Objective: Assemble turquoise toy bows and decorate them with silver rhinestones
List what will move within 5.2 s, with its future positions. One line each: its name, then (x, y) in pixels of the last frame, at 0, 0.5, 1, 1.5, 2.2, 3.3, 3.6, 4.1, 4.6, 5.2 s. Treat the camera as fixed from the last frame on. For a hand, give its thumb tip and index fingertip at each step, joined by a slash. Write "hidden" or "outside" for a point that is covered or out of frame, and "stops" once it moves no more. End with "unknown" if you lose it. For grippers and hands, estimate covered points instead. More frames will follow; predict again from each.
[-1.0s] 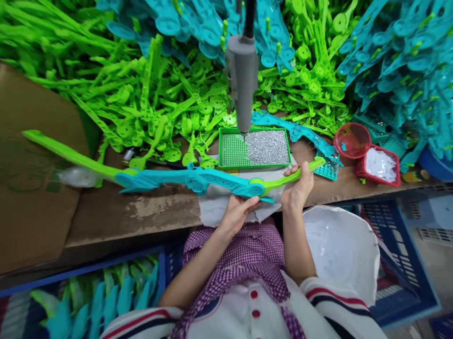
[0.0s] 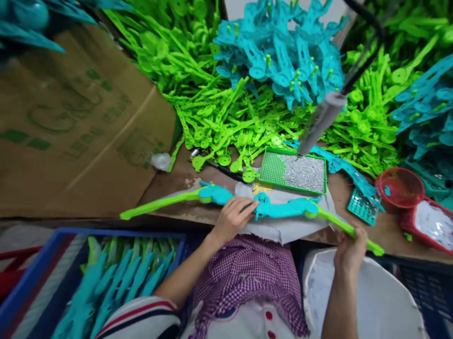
turquoise toy bow with green limbs: (262, 204) (255, 204) (258, 188) (256, 193) (254, 194) (260, 195) (260, 196) (261, 197) (257, 206) (244, 203)
left hand: (252, 210)/(260, 201) (243, 216)/(252, 207) (249, 190)/(251, 179) (250, 188)/(251, 183) (249, 187)/(250, 184) (257, 188)/(255, 187) (257, 188)/(256, 187) (260, 193)/(259, 186) (249, 215)/(254, 209) (219, 182)/(224, 178)
right hand: (356, 222)/(353, 222) (338, 227)/(331, 228) (361, 212)/(360, 210) (426, 219)/(433, 221) outside/(448, 220) (290, 197)/(287, 191) (289, 196)/(286, 190) (287, 199)/(287, 192) (284, 219)/(280, 205) (264, 223)/(265, 211)

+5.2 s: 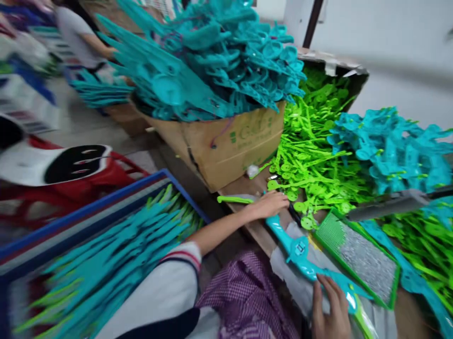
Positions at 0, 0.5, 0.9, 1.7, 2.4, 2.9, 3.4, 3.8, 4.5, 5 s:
turquoise toy bow with green limbs: (297, 249) (289, 248) (296, 246) (300, 243) (297, 248) (296, 247) (293, 244) (294, 247) (293, 248) (312, 264)
small mallet with black handle: (292, 212) (289, 208) (283, 160) outside outside outside outside outside outside (314, 286)
left hand: (285, 214)/(289, 213) (287, 204)/(292, 205) (285, 162)/(286, 158) (302, 288)/(321, 287) (301, 283)/(319, 281) (300, 281)/(317, 279) (293, 276)/(310, 275) (301, 282)/(318, 276) (304, 284)/(320, 279) (272, 241)/(279, 228)
right hand: (310, 285)/(315, 273) (293, 279)/(290, 269) (285, 264)/(279, 264) outside outside outside outside outside outside (313, 283)/(304, 290)

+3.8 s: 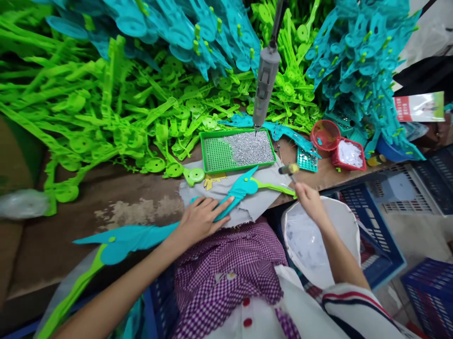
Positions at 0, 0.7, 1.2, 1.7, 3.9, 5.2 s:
turquoise toy bow with green limbs: (196, 207) (196, 209) (217, 201) (211, 200) (214, 191) (200, 190)
small mallet with black handle: (297, 186) (292, 202) (232, 211) (179, 215) (145, 192) (145, 192)
left hand: (227, 216)/(233, 198) (229, 214)/(235, 197) (169, 232)/(156, 218) (96, 252)/(92, 243) (99, 257)/(46, 233) (123, 238)/(125, 207)
right hand: (294, 184)/(294, 195) (294, 202)/(293, 211) (225, 214)/(229, 220) (172, 222)/(190, 216) (226, 192)/(219, 183) (268, 178)/(258, 169)

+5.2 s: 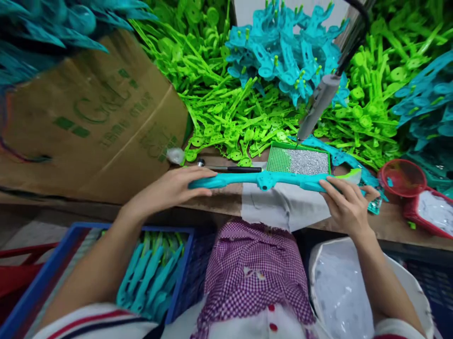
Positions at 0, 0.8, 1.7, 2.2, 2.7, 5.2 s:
turquoise toy bow with green limbs: (265, 180) (265, 175) (269, 190) (189, 275) hidden hidden
left hand: (218, 189)/(223, 172) (183, 184)/(182, 174) (260, 209)/(271, 198) (171, 284)/(172, 251) unknown
right hand: (324, 193)/(319, 180) (322, 184)/(317, 172) (351, 219)/(350, 211) (280, 270)/(263, 279) (231, 264)/(206, 271) (250, 234)/(242, 228)

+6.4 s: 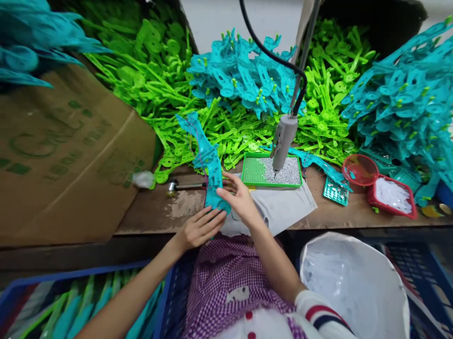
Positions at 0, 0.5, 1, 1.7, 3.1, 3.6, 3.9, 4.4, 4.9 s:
small mallet with black handle: (195, 186) (195, 186) (197, 186) (264, 207) (273, 175) (294, 173) (271, 170) (299, 174) (267, 175)
turquoise bow body without limbs: (207, 158) (181, 162) (171, 160) (176, 160) stops
light grey cloth: (273, 207) (265, 204) (254, 203) stops
left hand: (214, 226)/(226, 226) (181, 222)/(191, 211) (169, 216)/(172, 209) (184, 221)/(182, 210) (229, 220)/(231, 224) (249, 176)/(246, 162) (246, 175)/(243, 160) (246, 175)/(242, 158) (244, 171)/(242, 160)
right hand: (213, 189)/(218, 173) (227, 202)/(223, 197) (211, 186)/(207, 185) (277, 215)/(276, 212) (282, 179)/(287, 180) (302, 176)/(299, 171) (279, 173)/(280, 172) (309, 177)/(306, 172) (277, 177)/(275, 174)

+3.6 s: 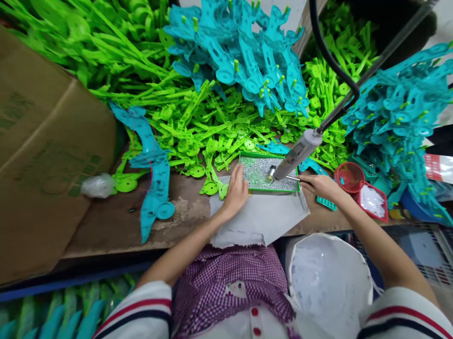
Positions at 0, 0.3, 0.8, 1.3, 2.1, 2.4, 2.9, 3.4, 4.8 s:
small mallet with black handle: (294, 179) (269, 174) (300, 182) (266, 179) (282, 183) (265, 171) (293, 185) (277, 178) (114, 182)
left hand: (247, 181)/(244, 164) (241, 177)/(238, 159) (242, 178)/(238, 159) (238, 173)/(237, 159) (239, 173)/(237, 158) (240, 172)/(236, 158) (239, 173)/(236, 159) (240, 173)/(236, 160) (128, 195)/(116, 191)
right hand: (302, 183)/(298, 176) (279, 178)/(278, 175) (309, 186)/(305, 179) (277, 183)/(273, 178) (291, 189)/(288, 183) (274, 176)/(272, 172) (301, 190)/(298, 183) (285, 185)/(283, 177) (226, 223)/(220, 222)

